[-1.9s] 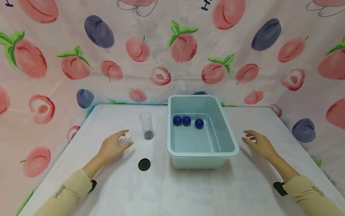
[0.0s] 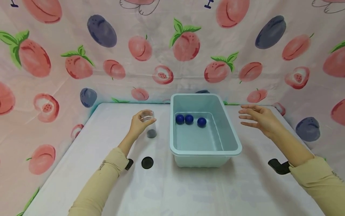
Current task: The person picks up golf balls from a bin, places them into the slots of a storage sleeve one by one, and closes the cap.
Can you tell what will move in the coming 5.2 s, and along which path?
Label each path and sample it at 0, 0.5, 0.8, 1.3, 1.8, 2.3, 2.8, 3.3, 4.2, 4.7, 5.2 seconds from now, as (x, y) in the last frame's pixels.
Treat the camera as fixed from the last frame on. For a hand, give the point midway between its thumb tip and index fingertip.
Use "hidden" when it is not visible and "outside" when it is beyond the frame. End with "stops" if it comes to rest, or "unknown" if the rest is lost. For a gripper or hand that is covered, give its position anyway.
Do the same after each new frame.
right hand: (243, 109) (232, 98) (223, 93) (208, 95) (201, 94) (198, 99) (199, 106) (202, 111) (201, 120) (201, 117) (201, 112)

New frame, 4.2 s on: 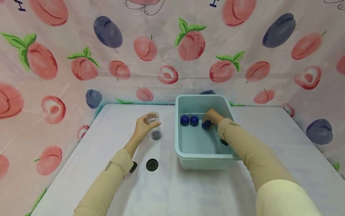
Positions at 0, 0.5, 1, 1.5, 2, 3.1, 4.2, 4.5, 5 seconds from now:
blue golf ball: (206, 125) (206, 122) (204, 117) (204, 114) (200, 112) (195, 108) (183, 105) (178, 106) (177, 107)
clear plastic storage sleeve: (155, 126) (155, 126) (155, 125) (155, 125) (155, 125) (155, 125) (157, 122) (159, 122) (161, 121)
left hand: (160, 119) (160, 118) (160, 118) (160, 118) (159, 119) (162, 118) (170, 114) (172, 115) (174, 114)
right hand: (206, 120) (206, 117) (206, 112) (204, 111) (203, 106) (197, 103) (184, 100) (179, 100) (177, 102)

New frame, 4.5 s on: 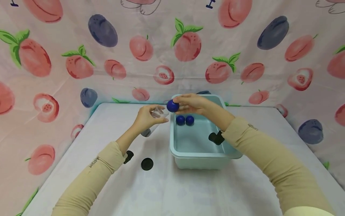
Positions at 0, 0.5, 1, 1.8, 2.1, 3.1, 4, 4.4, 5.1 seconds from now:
blue golf ball: (172, 106) (170, 107) (170, 107) (148, 128) (148, 129) (148, 133) stops
left hand: (168, 115) (169, 114) (168, 114) (165, 112) (164, 113) (164, 116) stops
right hand: (175, 100) (172, 102) (171, 102) (188, 100) (191, 102) (192, 110) (192, 116) (190, 122) (192, 117)

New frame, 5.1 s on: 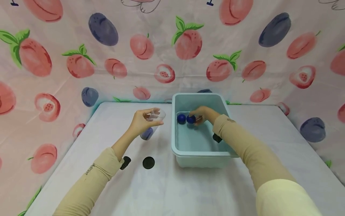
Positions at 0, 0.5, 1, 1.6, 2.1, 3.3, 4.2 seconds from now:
blue golf ball: (147, 133) (148, 132) (147, 131) (146, 127) (148, 126) (156, 126) (154, 127)
blue golf ball: (191, 119) (193, 115) (190, 111) (188, 108) (186, 106) (172, 103) (158, 121)
clear plastic storage sleeve: (153, 124) (153, 124) (153, 122) (152, 119) (153, 118) (160, 118) (158, 118)
left hand: (163, 116) (163, 115) (163, 114) (162, 111) (164, 110) (169, 109) (167, 111)
right hand: (193, 116) (194, 110) (192, 107) (190, 103) (187, 100) (174, 98) (181, 99)

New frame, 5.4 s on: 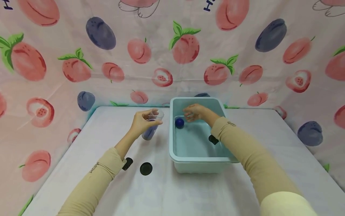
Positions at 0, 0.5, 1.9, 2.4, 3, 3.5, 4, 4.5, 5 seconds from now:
blue golf ball: (180, 123) (180, 123) (180, 129) (182, 124) (185, 116) (183, 110) (176, 107) (169, 108) (157, 117)
right hand: (183, 111) (183, 116) (179, 126) (182, 120) (186, 113) (184, 106) (178, 102) (171, 103) (167, 104)

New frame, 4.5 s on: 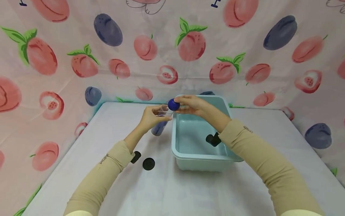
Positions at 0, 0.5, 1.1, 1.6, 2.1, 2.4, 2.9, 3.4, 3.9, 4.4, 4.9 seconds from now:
blue golf ball: (157, 130) (153, 130) (149, 131) (149, 137) (149, 135) (149, 136) (148, 136) (146, 136) (147, 139) stops
blue golf ball: (161, 124) (157, 124) (152, 125) (150, 131) (149, 129) (148, 130) (147, 130) (145, 130) (146, 134) stops
blue golf ball: (174, 104) (162, 113) (155, 114) (151, 120) (148, 119) (147, 120) (145, 120) (143, 121) (144, 124) stops
clear plastic storage sleeve: (162, 121) (158, 121) (152, 122) (150, 128) (149, 127) (148, 127) (147, 127) (145, 128) (146, 131) stops
left hand: (171, 112) (167, 112) (160, 114) (156, 120) (152, 118) (152, 118) (150, 118) (148, 119) (149, 122) stops
right hand: (175, 100) (172, 101) (173, 103) (172, 107) (170, 125) (167, 142) (155, 163) (151, 162) (152, 163) stops

